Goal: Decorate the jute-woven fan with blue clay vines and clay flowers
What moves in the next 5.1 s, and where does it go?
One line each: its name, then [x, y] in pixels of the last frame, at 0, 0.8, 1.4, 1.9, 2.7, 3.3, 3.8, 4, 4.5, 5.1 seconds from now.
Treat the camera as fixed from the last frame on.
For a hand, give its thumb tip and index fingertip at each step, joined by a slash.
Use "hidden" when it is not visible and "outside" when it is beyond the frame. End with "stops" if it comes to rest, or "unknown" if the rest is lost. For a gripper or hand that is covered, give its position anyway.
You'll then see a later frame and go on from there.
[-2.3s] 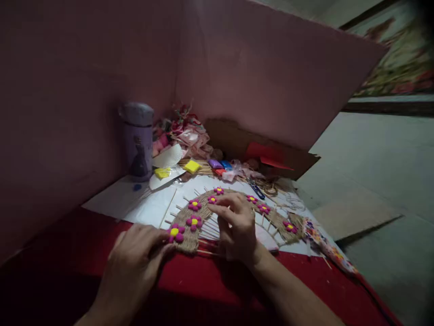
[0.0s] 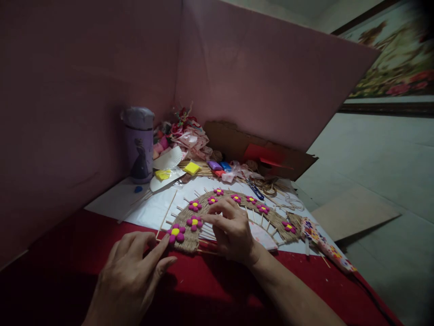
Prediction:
thin wooden stick: [169, 208] [169, 208] [169, 208] [169, 208] [169, 208] [169, 208] [178, 196] [181, 192] [186, 184] [179, 187]
left hand: [171, 257]/[173, 235] [173, 265]/[168, 239] [175, 267]/[172, 237] [178, 258]/[176, 231] [186, 243]/[188, 221] [203, 237]/[206, 217] [187, 205]/[191, 196] [187, 194]/[189, 195] [190, 183]/[190, 186] [189, 183]/[192, 191]
right hand: [214, 221]/[201, 221] [213, 221]/[199, 221] [214, 221]/[200, 221] [214, 220]/[199, 220] [226, 210]/[215, 197] [225, 208]/[215, 197] [218, 215]/[208, 204] [213, 217]/[205, 208] [213, 222]/[199, 208] [213, 222]/[198, 206]

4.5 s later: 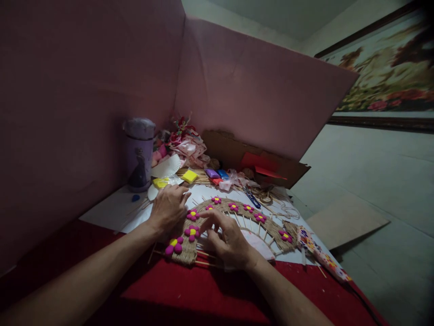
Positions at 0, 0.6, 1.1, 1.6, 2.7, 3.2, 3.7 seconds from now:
thin wooden stick: [186, 194] [179, 196] [173, 198] [173, 202] [191, 189] stops
left hand: [189, 192]/[189, 195] [188, 192]/[190, 200] [171, 207]/[170, 210] [179, 176]/[171, 170] [177, 182]/[180, 182] [176, 183]/[178, 183] [174, 182]/[175, 182]
right hand: [212, 232]/[198, 218] [212, 232]/[198, 216] [216, 227]/[203, 216] [216, 225]/[205, 214] [264, 187]/[261, 187] [270, 205]/[267, 207] [292, 205]/[286, 206]

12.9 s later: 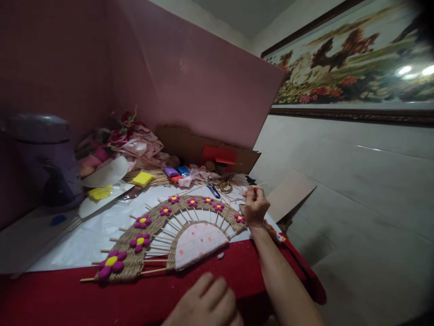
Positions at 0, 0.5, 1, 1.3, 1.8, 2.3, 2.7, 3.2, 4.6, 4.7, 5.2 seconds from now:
jute-woven fan with clay flowers: [180, 227] [179, 226] [161, 230] stops
thin wooden stick: [252, 188] [248, 192] [234, 195] [235, 197] [233, 199] [183, 187] [201, 178] [227, 190] stops
left hand: [227, 306]/[236, 296] [216, 253]/[217, 237] [185, 257]/[200, 248] [191, 254]/[196, 250] [191, 260]/[195, 251] [192, 263]/[195, 249] [193, 266]/[196, 249] [191, 262]/[196, 249] [186, 241]/[187, 249] [186, 240]/[187, 249] [168, 167]/[161, 180]
right hand: [250, 186]/[248, 189] [251, 185]/[248, 189] [236, 189]/[236, 196] [236, 190]/[235, 197] [233, 191]/[233, 194] [180, 183]/[180, 185] [198, 178]/[197, 179] [226, 185]/[224, 188] [229, 184]/[230, 190] stops

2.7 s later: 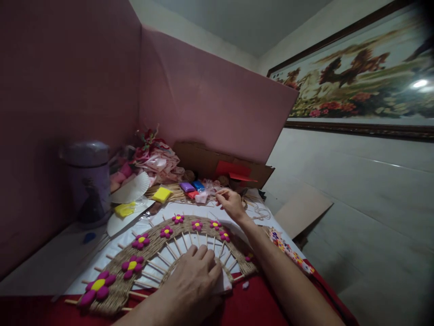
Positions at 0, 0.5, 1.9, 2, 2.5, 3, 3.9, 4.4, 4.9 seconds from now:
thin wooden stick: [218, 194] [244, 207] [245, 205] [245, 206] [244, 206] [242, 206] [240, 207] [238, 210] [235, 213]
blue clay packet: [199, 186] [199, 186] [199, 186] [199, 186] [199, 186] [197, 181] [195, 174] [200, 193] [205, 228]
left hand: [220, 295]/[221, 274] [216, 290]/[220, 274] [213, 266]/[215, 276] [213, 265]/[215, 276] [193, 187]/[186, 199] unknown
right hand: [217, 195]/[216, 196] [245, 204]/[242, 206] [250, 203]/[250, 209] [249, 203]/[250, 209] [248, 204]/[249, 210] [246, 204]/[245, 210] [245, 205]/[245, 211] [246, 207]/[243, 211] [245, 218]/[240, 220]

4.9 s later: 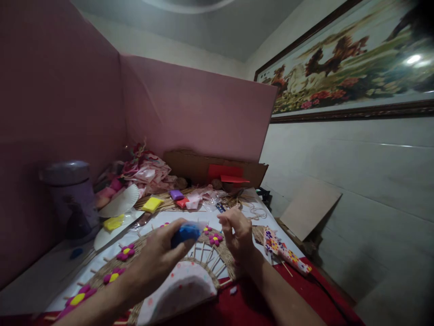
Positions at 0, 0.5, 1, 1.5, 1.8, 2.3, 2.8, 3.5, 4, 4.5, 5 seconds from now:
thin wooden stick: [222, 216] [234, 218] stops
blue clay packet: [186, 234] [194, 233] [191, 239] [187, 240] [190, 241] [189, 237] [191, 242] [190, 242] [185, 248] [184, 246] [184, 244]
left hand: [194, 235]/[194, 238] [202, 236]/[202, 237] [195, 240]/[199, 231] [187, 242]/[196, 231] [189, 243]/[197, 230] [186, 240]/[195, 229] [189, 242]/[198, 232] [190, 239]/[198, 231] [189, 236]/[195, 233] [187, 236]/[194, 231] [187, 233]/[190, 230]
right hand: [224, 219]/[220, 222] [212, 234]/[205, 223] [205, 239]/[200, 232] [199, 244]/[195, 235] [202, 241]/[198, 244] [206, 242]/[196, 240] [203, 242]/[192, 243] [206, 238]/[197, 235] [199, 245]/[194, 242] [198, 244]/[188, 236] [198, 247]/[192, 243]

